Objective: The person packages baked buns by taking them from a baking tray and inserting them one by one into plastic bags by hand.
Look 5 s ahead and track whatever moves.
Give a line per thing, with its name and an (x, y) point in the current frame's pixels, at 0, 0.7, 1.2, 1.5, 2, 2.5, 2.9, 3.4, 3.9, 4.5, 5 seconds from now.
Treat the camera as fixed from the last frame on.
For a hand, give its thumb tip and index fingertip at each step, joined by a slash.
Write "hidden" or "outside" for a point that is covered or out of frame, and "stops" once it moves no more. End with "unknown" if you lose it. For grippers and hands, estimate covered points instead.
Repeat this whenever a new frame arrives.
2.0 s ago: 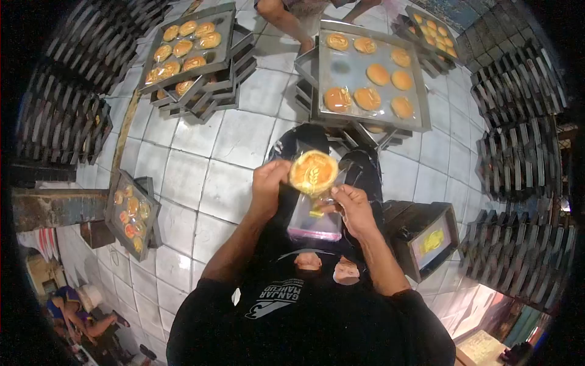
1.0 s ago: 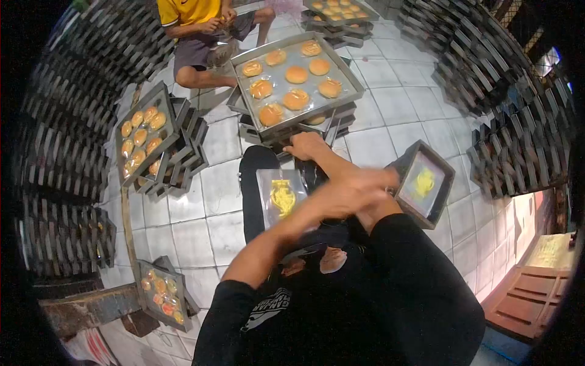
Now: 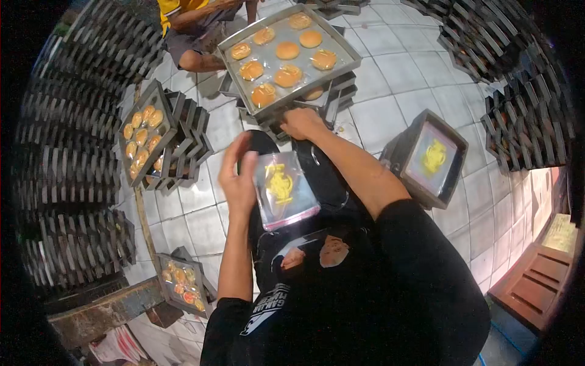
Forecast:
round golden bun: (287, 50) (287, 50) (287, 50) (287, 50) (290, 52) (263, 54) (240, 131) (213, 149) (227, 134) (208, 152) (225, 147)
clear plastic bag with yellow logo: hidden hidden (279, 197) (267, 190) (224, 131) (209, 123) (218, 117) (208, 149) (225, 139) (209, 156) (226, 151)
left hand: (256, 154)/(247, 137) (237, 178)/(217, 158) (262, 198)/(260, 184) (264, 193)/(269, 185) (222, 137)/(229, 137) (210, 134)/(218, 130) (220, 125)/(234, 119) (202, 151)/(214, 135) (203, 144)/(219, 124) (193, 158)/(205, 139) (203, 155)/(217, 136)
right hand: (286, 127)/(292, 124) (280, 138)/(282, 134) (286, 176)/(286, 160) (278, 167)/(268, 157) (278, 45)/(283, 40) (256, 58)/(265, 49) (251, 139)/(236, 127) (230, 158)/(209, 144) (239, 214)/(240, 209) (235, 200)/(238, 193) (240, 209)/(243, 204)

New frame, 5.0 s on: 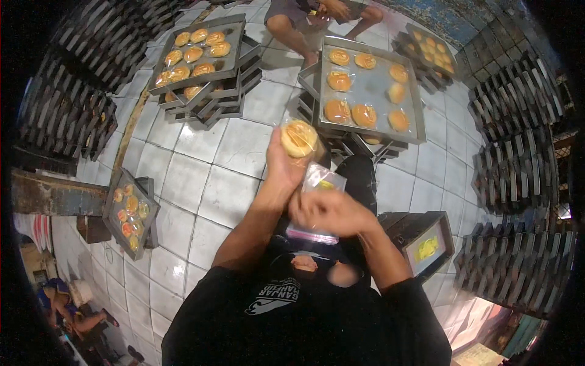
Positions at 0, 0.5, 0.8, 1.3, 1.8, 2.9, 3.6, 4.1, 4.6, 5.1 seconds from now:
round golden bun: (299, 138) (308, 158) (311, 158) (312, 142) (348, 140) (346, 46) hidden hidden hidden hidden
round golden bun: hidden hidden hidden hidden hidden (373, 132) (373, 132) (373, 132) (365, 126) (330, 159)
clear plastic bag with yellow logo: (299, 142) (309, 156) (311, 153) (313, 139) (347, 140) (345, 46) hidden hidden hidden hidden
clear plastic bag with yellow logo: hidden hidden hidden hidden hidden (327, 190) (330, 187) (322, 143) (310, 132) (317, 115)
left hand: (272, 128)/(296, 121) (290, 133)/(307, 134) (296, 123)/(306, 129) (279, 134)/(284, 140) (311, 143)/(312, 137) (312, 201)/(312, 198) (312, 187)/(312, 194) (314, 154)/(319, 158) (307, 142)/(310, 145) (311, 120)/(313, 123)
right hand: (305, 214)/(312, 211) (326, 153)/(328, 147) (331, 138)/(334, 142) (343, 137)/(346, 153) (347, 153)/(356, 139) (349, 194)/(358, 169) (356, 200)/(358, 196) (368, 148)/(363, 149) (361, 128)/(373, 126) (339, 177)/(346, 151)

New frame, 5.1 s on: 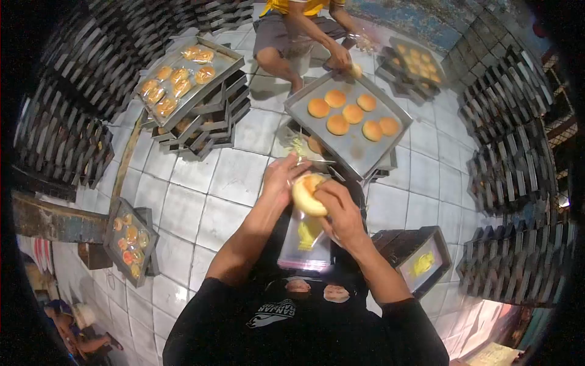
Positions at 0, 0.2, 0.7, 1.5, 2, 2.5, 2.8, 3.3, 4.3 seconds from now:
round golden bun: (310, 194) (325, 189) (293, 177) (273, 159) (275, 169) (303, 193) (300, 170) (304, 194) (359, 155)
clear plastic bag with yellow logo: (299, 148) (315, 155) (292, 171) (276, 165) (278, 173) (305, 187) (302, 169) (305, 194) (359, 155)
left hand: (293, 153)/(296, 156) (306, 164)/(321, 167) (281, 172)/(295, 163) (248, 156)/(275, 147) (254, 166)/(280, 159) (282, 165)/(292, 167) (267, 172)/(271, 180) (278, 197)/(283, 201) (295, 201)/(297, 207)
right hand: (321, 209)/(325, 186) (330, 205)/(334, 187) (302, 199)/(296, 175) (281, 261)/(285, 257) (298, 232)/(306, 219) (312, 174)/(314, 173) (327, 168)/(329, 184) (319, 210)/(319, 207) (356, 155)/(360, 150)

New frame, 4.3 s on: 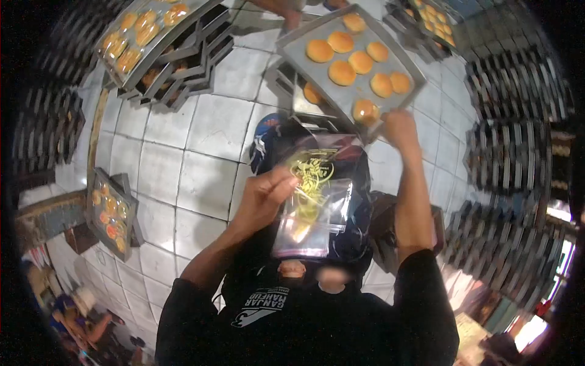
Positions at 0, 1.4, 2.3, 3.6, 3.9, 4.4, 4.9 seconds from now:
round golden bun: (342, 73) (342, 73) (341, 76) (273, 137) (281, 114) (251, 109) (275, 139)
clear plastic bag with yellow logo: (314, 172) (317, 235) (282, 128) (281, 163) (283, 157) (246, 151) (268, 193)
left hand: (295, 188)/(297, 193) (299, 250)/(305, 239) (262, 154)/(274, 159) (266, 159)/(288, 144) (259, 137)/(282, 121) (211, 123)/(249, 105) (240, 149)/(274, 146)
right hand: (369, 119)/(373, 113) (329, 221)/(328, 200) (329, 68)/(333, 61) (290, 198)/(282, 172) (296, 171)/(282, 148) (277, 248)/(283, 239) (307, 232)/(316, 221)

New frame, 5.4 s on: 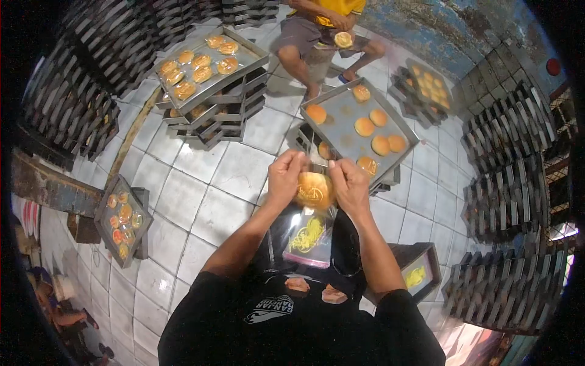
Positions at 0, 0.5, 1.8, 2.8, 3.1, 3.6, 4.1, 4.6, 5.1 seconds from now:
round golden bun: (314, 189) (311, 172) (350, 140) stops
round golden bun: (315, 113) (315, 113) (315, 113) (315, 109) (331, 123) (364, 172) (333, 203) (311, 183) (303, 156)
clear plastic bag with yellow logo: (314, 186) (313, 168) (351, 141) stops
clear plastic bag with yellow logo: hidden hidden (335, 219) (297, 155) (268, 154) (323, 191) (320, 154) (311, 164) (304, 163)
left hand: (301, 153)/(308, 157) (285, 162)/(289, 164) (316, 213)/(320, 218) (290, 164)/(294, 167) (276, 163)/(282, 172) (314, 179)/(327, 183) (314, 158)/(319, 160) (307, 174)/(319, 171) (279, 150)/(310, 147)
right hand: (334, 160)/(337, 168) (342, 163)/(341, 179) (353, 201)/(351, 198) (309, 114)/(320, 109) (344, 123)/(333, 117) (373, 168)/(367, 156) (340, 215)/(344, 206) (317, 207)/(314, 183) (311, 202)/(310, 187)

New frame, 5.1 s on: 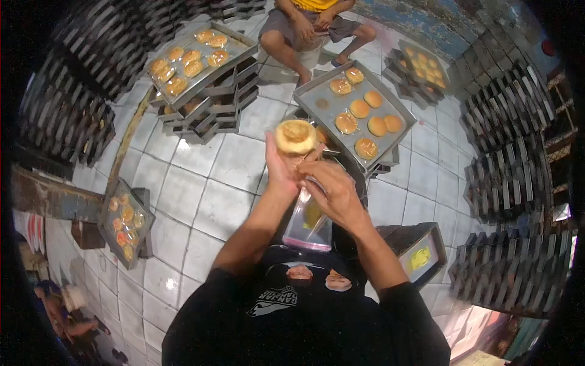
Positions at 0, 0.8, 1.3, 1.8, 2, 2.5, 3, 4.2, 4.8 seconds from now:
round golden bun: (296, 137) (306, 169) (303, 169) (301, 179) (319, 155) (322, 97) (322, 97) (331, 129) (313, 182)
clear plastic bag with yellow logo: (297, 145) (306, 166) (303, 166) (301, 179) (318, 157) (322, 97) (322, 97) (331, 129) (313, 169)
left hand: (271, 132)/(302, 128) (284, 146)/(300, 147) (273, 148)/(279, 158) (276, 177)/(279, 185) (287, 151)/(293, 152) (305, 205)/(302, 199) (300, 222)/(302, 191) (313, 119)/(316, 111) (300, 159)/(305, 161)
right hand: (305, 181)/(303, 165) (321, 156)/(322, 151) (332, 151)/(329, 167) (323, 187)/(318, 197) (336, 167)/(328, 172) (336, 182)/(337, 165) (334, 191)/(337, 181) (360, 116)/(357, 106) (377, 119)/(382, 105)

